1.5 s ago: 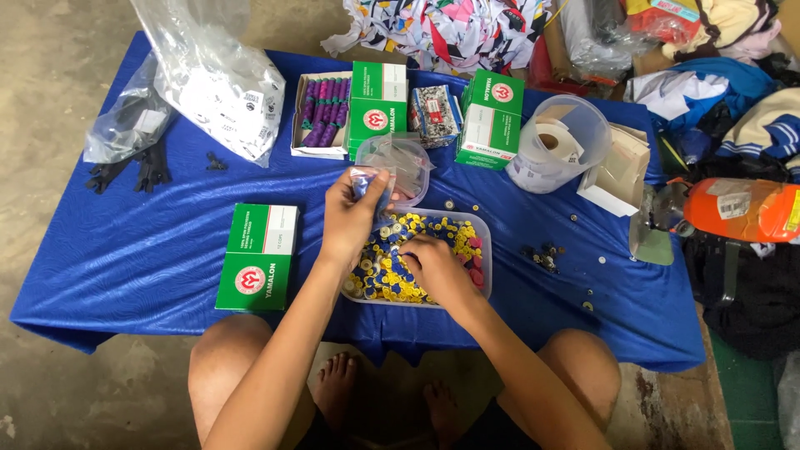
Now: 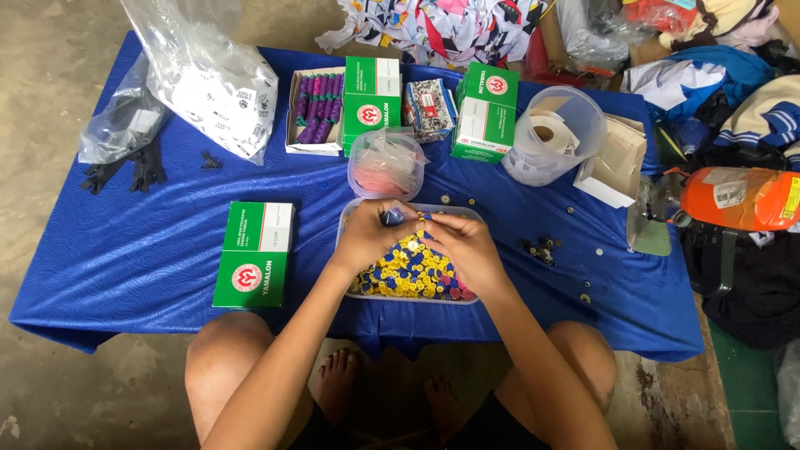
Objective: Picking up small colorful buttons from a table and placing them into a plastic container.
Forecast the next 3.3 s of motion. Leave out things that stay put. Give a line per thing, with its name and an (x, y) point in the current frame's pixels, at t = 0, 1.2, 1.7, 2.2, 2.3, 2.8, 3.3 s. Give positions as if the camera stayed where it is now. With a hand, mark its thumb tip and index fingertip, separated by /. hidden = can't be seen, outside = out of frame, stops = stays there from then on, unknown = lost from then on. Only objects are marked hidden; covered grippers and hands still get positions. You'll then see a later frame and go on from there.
small clear plastic bag of blue buttons: (394, 216) (390, 213) (416, 232) (421, 238) (421, 237) (421, 233) (418, 230)
small blue buttons: (426, 216) (428, 218) (430, 225) (443, 234) hidden hidden hidden
left hand: (428, 222)/(425, 212) (416, 215)/(418, 204) (428, 248)/(425, 227) (437, 244)/(434, 237) (438, 244)/(433, 239) (443, 231)/(435, 233) (446, 231)/(444, 229)
right hand: (422, 225)/(423, 214) (424, 227)/(426, 215) (431, 227)/(429, 213) (436, 239)/(422, 224) (436, 235)/(422, 218) (440, 230)/(420, 211) (432, 235)/(426, 223)

